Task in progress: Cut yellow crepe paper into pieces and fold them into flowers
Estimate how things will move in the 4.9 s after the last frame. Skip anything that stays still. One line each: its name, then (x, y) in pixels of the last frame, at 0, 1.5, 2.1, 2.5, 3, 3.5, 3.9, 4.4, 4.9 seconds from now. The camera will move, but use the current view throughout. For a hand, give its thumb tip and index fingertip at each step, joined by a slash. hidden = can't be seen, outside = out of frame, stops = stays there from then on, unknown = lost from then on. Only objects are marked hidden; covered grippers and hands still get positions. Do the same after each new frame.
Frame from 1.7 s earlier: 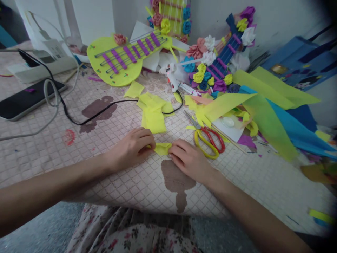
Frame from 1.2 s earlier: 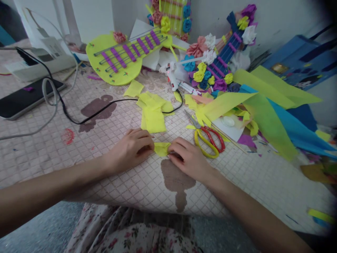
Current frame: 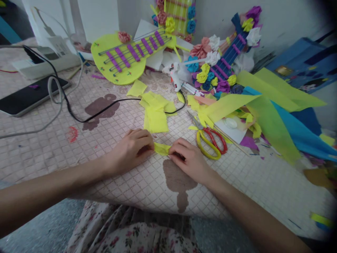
left hand: (151, 149)/(152, 151) (153, 148)/(151, 150) (152, 148)/(150, 150) (152, 147)/(150, 150) (151, 148)/(155, 145) (152, 148)/(156, 149) (154, 150)/(153, 150) (155, 149)/(152, 151) (153, 147)/(155, 148)

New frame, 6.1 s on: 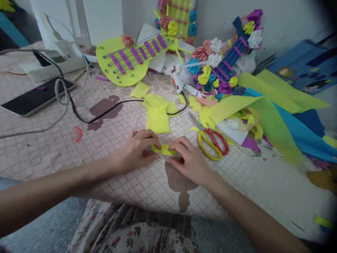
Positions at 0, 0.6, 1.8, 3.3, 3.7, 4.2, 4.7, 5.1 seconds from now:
left hand: (155, 152)/(160, 150) (157, 144)/(157, 146) (156, 143)/(155, 143) (154, 143)/(155, 143) (154, 142)/(155, 144) (155, 143)/(155, 145) (166, 148)/(166, 147) (166, 146)/(165, 149)
right hand: (171, 158)/(170, 151) (174, 149)/(172, 152) (174, 149)/(174, 149) (174, 150)/(174, 150) (174, 149)/(174, 150) (175, 149)/(172, 150) (173, 151)/(172, 152) (170, 149)/(170, 151)

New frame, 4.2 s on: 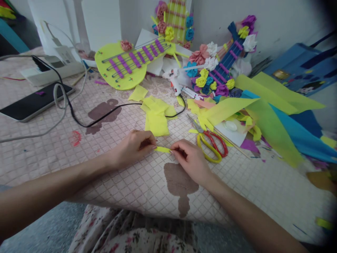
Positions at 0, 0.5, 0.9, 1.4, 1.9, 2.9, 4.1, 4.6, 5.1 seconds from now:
yellow crepe paper piece (folded strip): (163, 150) (162, 150) (167, 150) (165, 148) (165, 151) (167, 146) (175, 150) (171, 148) (170, 148)
left hand: (154, 146)/(154, 148) (165, 151)/(165, 150) (165, 150)/(164, 152) (163, 147)/(161, 149) (165, 152)/(164, 153) (166, 143)/(166, 146) (175, 151)/(171, 153) (174, 155)/(173, 153) (173, 142)/(170, 153)

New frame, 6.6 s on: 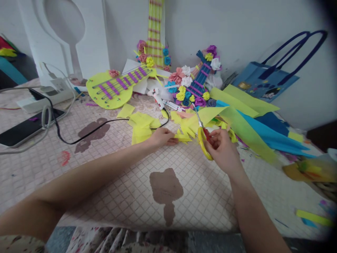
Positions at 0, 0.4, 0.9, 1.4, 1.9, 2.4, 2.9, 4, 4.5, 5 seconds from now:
scissors with red and yellow handles: (205, 138) (185, 149) (186, 151) stops
yellow crepe paper square: (142, 136) (142, 136) (142, 136) (142, 136) (142, 134) (143, 127) (149, 144) (140, 154) (142, 159) (142, 158)
left hand: (177, 135)/(175, 137) (177, 136)/(174, 137) (168, 137)/(169, 136) (134, 131)/(135, 132) (140, 146)/(144, 142) (137, 135)/(140, 134) (147, 162)/(150, 154) (136, 162)/(138, 164) (138, 169)/(138, 172) (140, 169)/(138, 170)
right hand: (200, 143)/(207, 138) (188, 154)/(193, 148) (188, 153)/(193, 150) (146, 174)/(148, 176) (145, 180)/(148, 180) (150, 171)/(149, 171) (160, 159)/(154, 160) (150, 178)/(146, 163) (153, 169)/(150, 171) (152, 170)/(151, 171)

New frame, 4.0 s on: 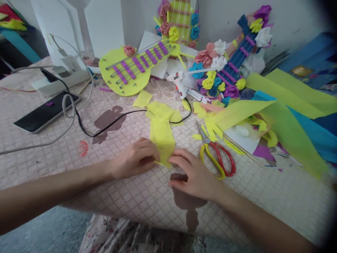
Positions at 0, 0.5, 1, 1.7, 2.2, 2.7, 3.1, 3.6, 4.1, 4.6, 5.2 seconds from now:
yellow crepe paper square: (164, 155) (166, 161) (166, 161) (165, 161) (165, 161) (164, 162) stops
left hand: (157, 161)/(159, 164) (159, 169)/(159, 173) (161, 170)/(160, 171) (161, 165)/(162, 169) (162, 162)/(163, 165) (159, 166)/(160, 168) (161, 164)/(162, 167) (161, 162)/(163, 164) (161, 162)/(163, 165) (160, 166)/(160, 169) (160, 164)/(160, 168)
right hand: (171, 179)/(167, 163) (174, 171)/(171, 172) (173, 170)/(172, 173) (173, 168)/(171, 169) (174, 169)/(173, 170) (176, 170)/(174, 171) (173, 166)/(171, 168) (172, 166)/(172, 168) (171, 166)/(171, 168) (173, 169)/(171, 171) (171, 167)/(171, 170)

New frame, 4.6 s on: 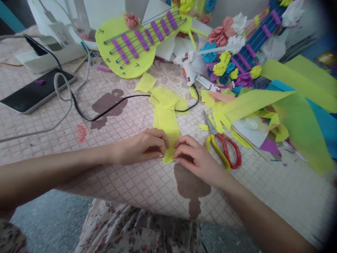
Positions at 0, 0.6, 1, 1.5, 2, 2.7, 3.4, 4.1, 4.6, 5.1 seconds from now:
left hand: (164, 155)/(164, 158) (164, 153)/(163, 157) (164, 152)/(165, 156) (164, 152)/(165, 155) (164, 152)/(165, 155) (165, 153)/(167, 155) (165, 161)/(169, 152) (165, 152)/(166, 155) (164, 153)/(166, 154) (164, 155)/(166, 155)
right hand: (178, 158)/(176, 161) (175, 157)/(175, 160) (174, 157)/(175, 158) (175, 156)/(175, 158) (175, 156)/(175, 158) (174, 157)/(172, 158) (171, 164)/(172, 154) (175, 156)/(174, 158) stops

